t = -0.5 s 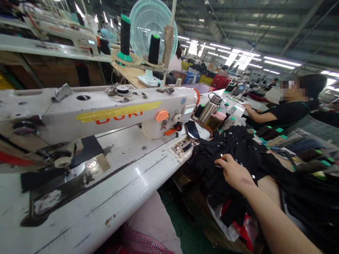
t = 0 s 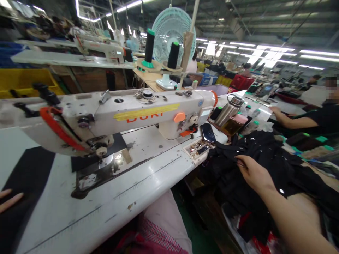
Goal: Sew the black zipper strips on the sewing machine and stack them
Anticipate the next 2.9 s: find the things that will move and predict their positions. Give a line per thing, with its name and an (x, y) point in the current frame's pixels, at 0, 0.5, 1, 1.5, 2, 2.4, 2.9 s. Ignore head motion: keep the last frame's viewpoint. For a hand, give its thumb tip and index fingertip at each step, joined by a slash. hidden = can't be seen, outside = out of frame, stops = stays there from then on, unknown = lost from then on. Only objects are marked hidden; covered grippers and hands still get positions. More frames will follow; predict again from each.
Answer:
black leather strip: hidden outside (46, 249) (72, 230) (72, 229) (71, 231) (68, 233)
black zipper tape: (237, 159) (200, 184) (138, 226) (137, 227) (136, 225) (138, 222) (139, 221)

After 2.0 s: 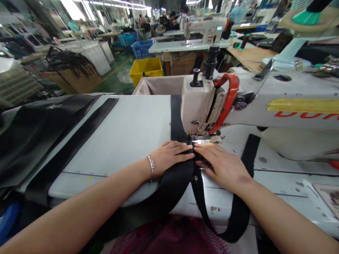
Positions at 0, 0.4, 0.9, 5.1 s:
black leather strip: (171, 188) (170, 188) (169, 189) (176, 235)
black zipper tape: (222, 236) (223, 234) (223, 233) (201, 214)
left hand: (180, 166)/(194, 156) (180, 165)/(194, 155) (181, 163)/(195, 154) (167, 202)/(171, 181)
right hand: (203, 163)/(195, 151) (203, 161)/(195, 148) (202, 159)/(195, 148) outside/(198, 250)

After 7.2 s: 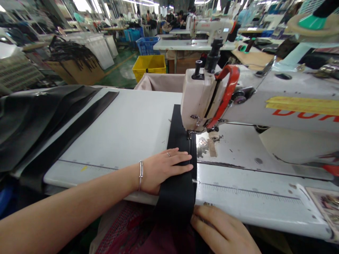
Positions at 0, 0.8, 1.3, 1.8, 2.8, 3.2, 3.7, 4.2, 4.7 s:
black leather strip: (178, 180) (175, 170) (175, 178) (175, 185) (178, 174) (178, 145) (178, 137) (177, 125) (177, 117)
black zipper tape: (194, 176) (193, 170) (193, 186) (193, 185) (194, 173) (194, 156) (194, 147) (193, 140) (189, 136)
left hand: (169, 191)/(193, 168) (167, 178)/(174, 158) unknown
right hand: (210, 234)/(191, 219) (205, 245)/(188, 222) (199, 175)/(197, 176) (199, 129)/(202, 129) (204, 215)/(189, 206) (199, 209)/(190, 201) (199, 189)/(190, 184) (197, 165)/(191, 161) (197, 149)/(194, 144)

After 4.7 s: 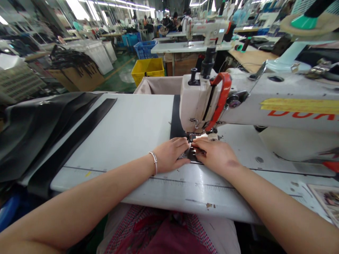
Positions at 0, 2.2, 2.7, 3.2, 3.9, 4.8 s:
black leather strip: (72, 141) hidden hidden (151, 194) (166, 194) (173, 185)
black zipper tape: hidden outside outside outside (209, 216) (206, 209)
right hand: (198, 150)/(194, 146) outside outside unknown

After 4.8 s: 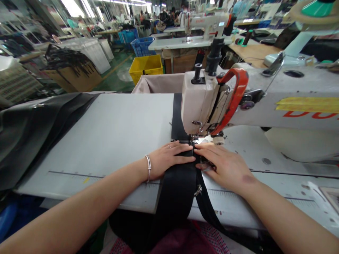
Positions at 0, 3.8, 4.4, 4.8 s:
black leather strip: (176, 192) (178, 220) (179, 208) (181, 204)
black zipper tape: (212, 217) (200, 206) (200, 207) (201, 202)
left hand: (176, 169)/(195, 161) (187, 230)/(194, 217) (164, 216)/(198, 189) (166, 216)/(198, 185)
right hand: (204, 164)/(195, 153) (221, 244)/(198, 228) outside outside

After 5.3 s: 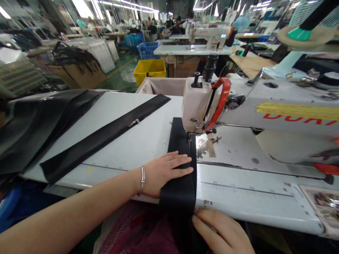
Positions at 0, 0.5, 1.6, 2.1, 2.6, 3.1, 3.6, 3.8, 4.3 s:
black leather strip: (179, 182) (179, 176) (178, 178) (175, 181) (173, 183) (174, 181) (178, 179) (175, 180) (177, 175)
black zipper tape: (194, 182) (194, 176) (193, 178) (191, 183) (192, 183) (192, 183) (193, 179) (192, 176) (194, 171)
left hand: (168, 195)/(194, 171) (168, 188)/(193, 166) (168, 205)/(168, 192) unknown
right hand: (205, 244)/(193, 219) (203, 235)/(192, 220) (206, 232)/(191, 215) (196, 196)/(192, 192) (199, 199)/(195, 192) (199, 161)/(201, 162) (200, 157)/(199, 152) (209, 213)/(192, 192) (208, 211)/(190, 196)

